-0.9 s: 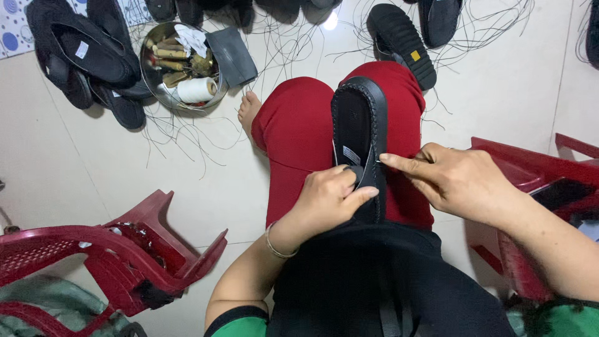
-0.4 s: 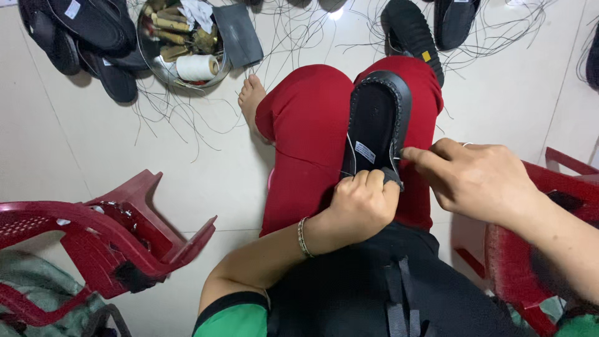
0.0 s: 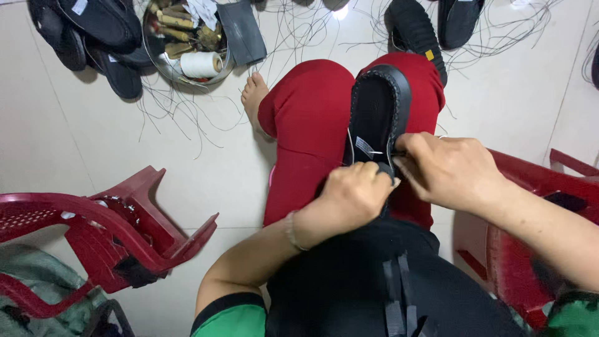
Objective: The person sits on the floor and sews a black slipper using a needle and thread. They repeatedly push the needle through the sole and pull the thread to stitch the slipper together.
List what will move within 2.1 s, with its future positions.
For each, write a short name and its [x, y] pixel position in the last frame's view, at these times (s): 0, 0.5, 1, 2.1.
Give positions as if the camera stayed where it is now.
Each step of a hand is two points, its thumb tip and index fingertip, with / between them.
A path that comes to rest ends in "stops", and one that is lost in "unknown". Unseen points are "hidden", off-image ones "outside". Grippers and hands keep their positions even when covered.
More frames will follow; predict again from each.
black sewing thread: hidden [403, 155] [429, 156] [401, 149]
left hand: [387, 183]/[376, 196] [371, 166]/[369, 150] [367, 159]/[369, 137] [398, 186]/[392, 201]
right hand: [401, 168]/[408, 149] [402, 167]/[405, 137] [477, 170]/[447, 137] [426, 168]/[420, 160]

